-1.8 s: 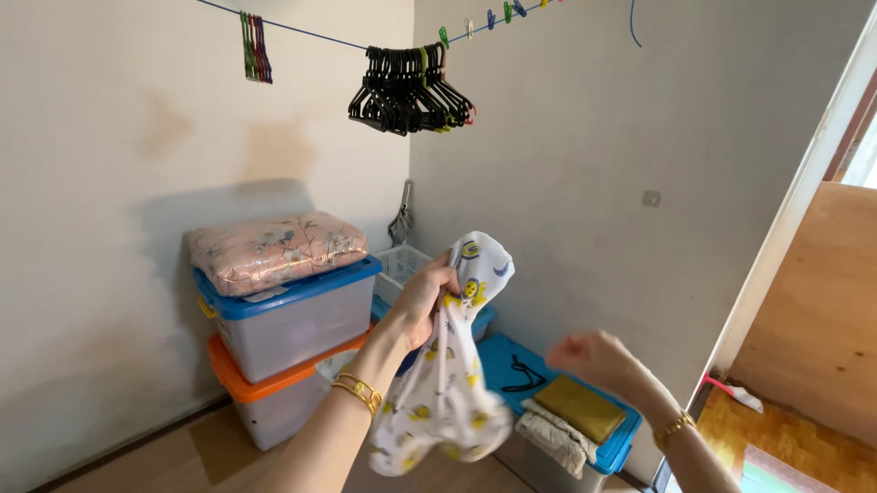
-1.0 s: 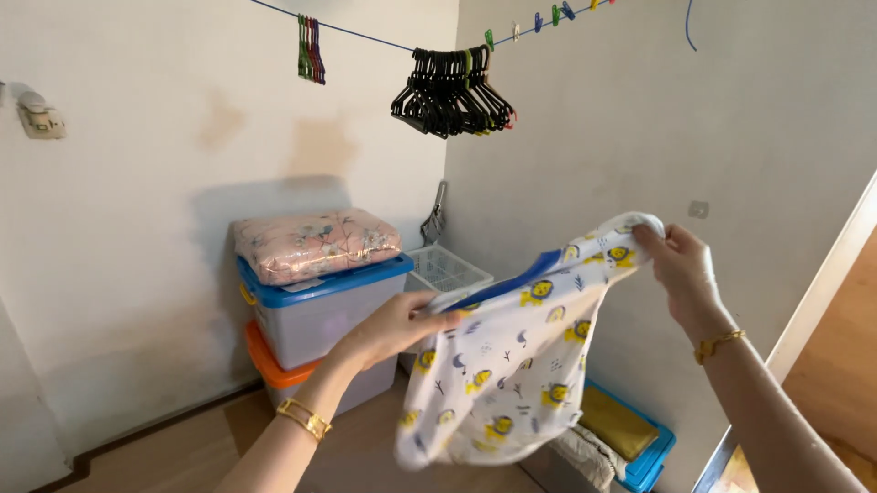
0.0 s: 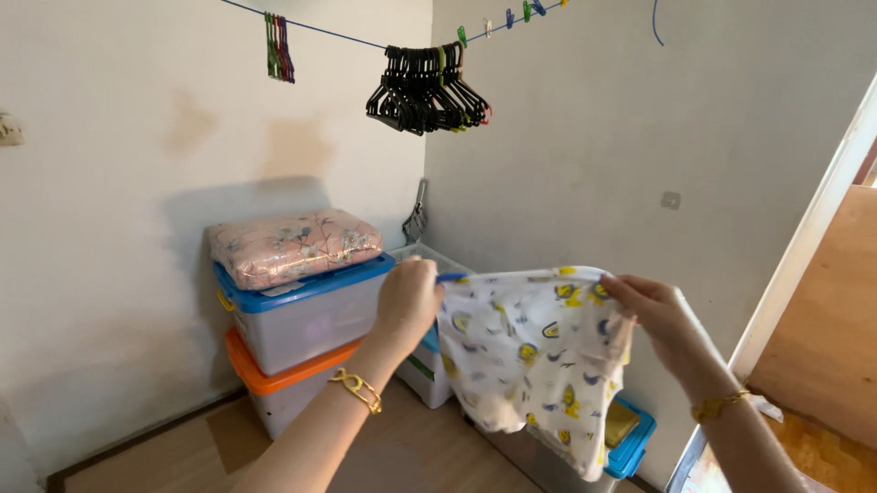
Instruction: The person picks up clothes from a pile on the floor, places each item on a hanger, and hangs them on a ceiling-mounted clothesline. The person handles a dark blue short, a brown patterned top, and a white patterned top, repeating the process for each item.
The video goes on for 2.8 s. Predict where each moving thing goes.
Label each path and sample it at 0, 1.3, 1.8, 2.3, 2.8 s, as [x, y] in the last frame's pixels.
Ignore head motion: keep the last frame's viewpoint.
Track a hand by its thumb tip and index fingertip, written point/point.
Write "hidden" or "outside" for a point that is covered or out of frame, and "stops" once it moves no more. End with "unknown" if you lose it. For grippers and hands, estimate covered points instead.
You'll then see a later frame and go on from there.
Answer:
white lion-print T-shirt with blue collar: [534, 356] [487, 358] [479, 355] [548, 319] [476, 334]
left hand: [441, 289]/[438, 291] [480, 262]/[487, 243] [533, 209]/[517, 222] [480, 222]/[496, 234] [408, 222]/[423, 221]
right hand: [591, 282]/[586, 290] [568, 242]/[588, 235] [485, 342]/[513, 313] [625, 281]/[623, 270] [549, 271]/[541, 263]

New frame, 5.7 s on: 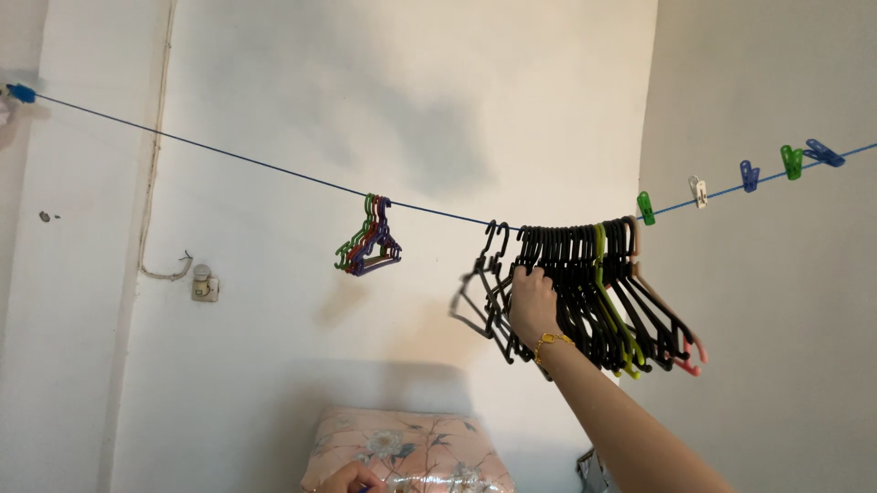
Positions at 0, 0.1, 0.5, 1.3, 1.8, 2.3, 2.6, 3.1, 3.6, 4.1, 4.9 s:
white lion-print T-shirt with blue collar: hidden [369, 492] [390, 492] outside outside outside outside outside outside outside outside
black plastic hanger: [528, 294] [531, 297] [528, 297] [543, 280] outside outside outside outside outside outside outside
right hand: [533, 303]/[521, 284] [541, 297]/[528, 290] [546, 291]/[538, 296] [551, 276]/[540, 282] outside outside outside outside outside outside outside

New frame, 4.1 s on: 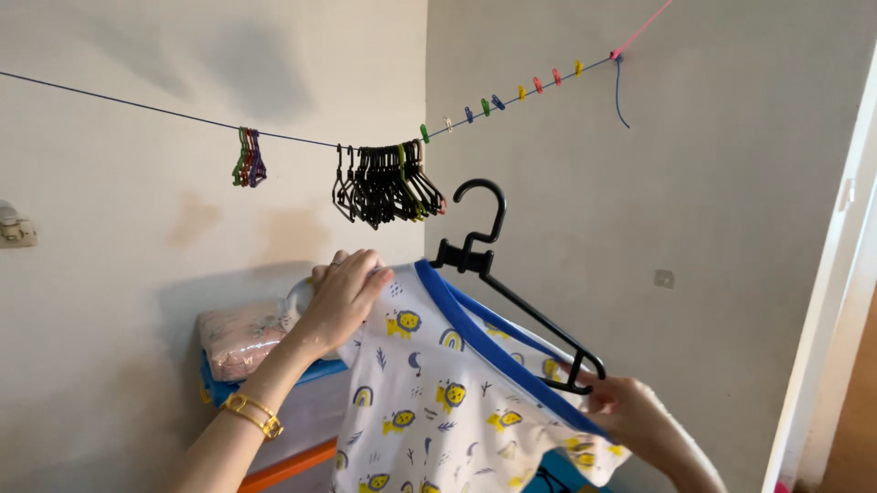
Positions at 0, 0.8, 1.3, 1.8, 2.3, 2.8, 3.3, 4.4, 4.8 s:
white lion-print T-shirt with blue collar: [438, 418] [495, 422] [521, 434] [500, 421] [472, 408] [466, 413] [299, 431] hidden hidden
black plastic hanger: [459, 301] [497, 305] [518, 314] [499, 304] [495, 289] [461, 286] [290, 284] hidden hidden
left hand: [388, 272]/[367, 292] [424, 290]/[415, 305] [439, 307]/[438, 314] [431, 298]/[422, 304] [421, 281]/[406, 286] [391, 299]/[374, 299] [144, 327]/[92, 362] unknown
right hand: [569, 414]/[576, 392] [610, 339]/[595, 332] [626, 328]/[621, 347] [615, 325]/[599, 323] [600, 297]/[592, 311] [564, 283]/[563, 306] [403, 271]/[398, 287] unknown

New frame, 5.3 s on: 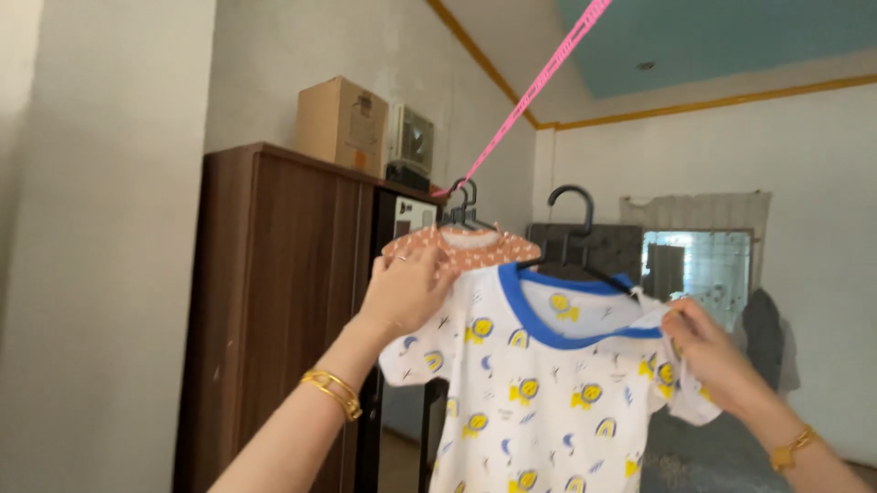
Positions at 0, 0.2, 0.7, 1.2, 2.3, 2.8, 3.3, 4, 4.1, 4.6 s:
white lion-print T-shirt with blue collar: [548, 404] [538, 378] [524, 328] [508, 292] [508, 293] [482, 306] [467, 320] [516, 346] [515, 340] [534, 349]
black plastic hanger: [565, 285] [557, 269] [555, 232] [547, 206] [545, 207] [512, 218] [483, 226] [503, 254] [512, 249] [539, 241]
left hand: [455, 273]/[438, 260] [474, 246]/[462, 249] [475, 194]/[461, 200] [476, 152]/[460, 161] [477, 146]/[460, 152] [431, 170]/[421, 185] [395, 199]/[390, 217] [429, 259]/[428, 258] [431, 259]/[431, 256] [450, 303]/[398, 272]
right hand: [668, 313]/[663, 327] [652, 298]/[645, 313] [637, 274]/[634, 285] [616, 250]/[617, 260] [611, 258]/[608, 263] [586, 257]/[579, 266] [561, 254]/[554, 254] [589, 267]/[590, 262] [595, 272]/[596, 261] [648, 308]/[648, 307]

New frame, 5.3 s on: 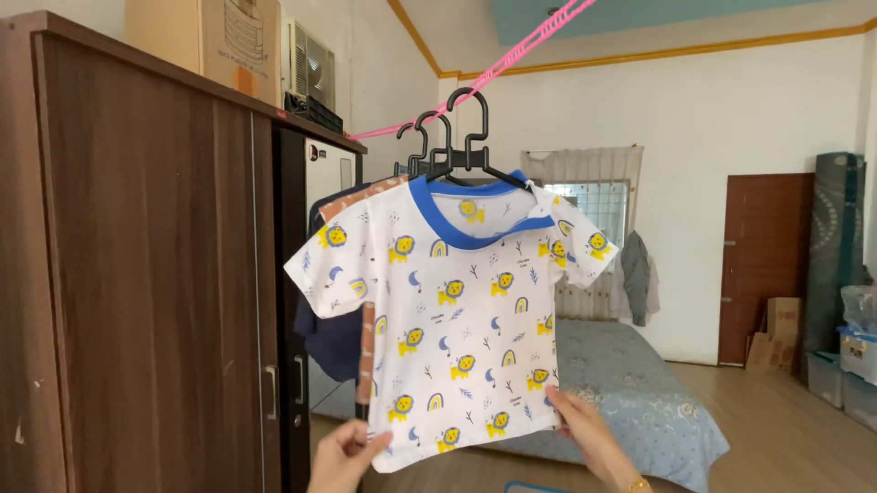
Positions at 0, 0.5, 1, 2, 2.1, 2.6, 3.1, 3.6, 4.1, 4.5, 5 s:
white lion-print T-shirt with blue collar: [463, 322] [414, 303] hidden hidden hidden hidden hidden hidden hidden hidden hidden
left hand: [389, 437]/[377, 446] [457, 446]/[448, 445] [638, 421]/[631, 384] unknown
right hand: [548, 390]/[541, 401] [568, 415]/[570, 410] [733, 448]/[752, 430] unknown

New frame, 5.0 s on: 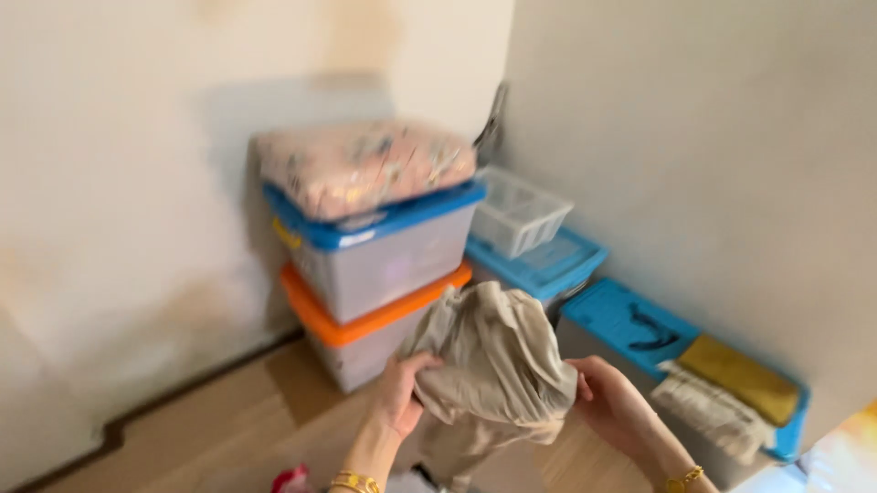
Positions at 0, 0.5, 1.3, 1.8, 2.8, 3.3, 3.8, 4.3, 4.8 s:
beige children's pants: [486, 377] [681, 307] outside outside outside outside outside outside outside
left hand: [442, 363]/[443, 347] [722, 271]/[726, 236] [840, 105]/outside [816, 28]/[854, 67] outside outside outside outside outside
right hand: [572, 367]/[582, 392] [713, 173]/[703, 198] outside outside outside outside outside outside outside

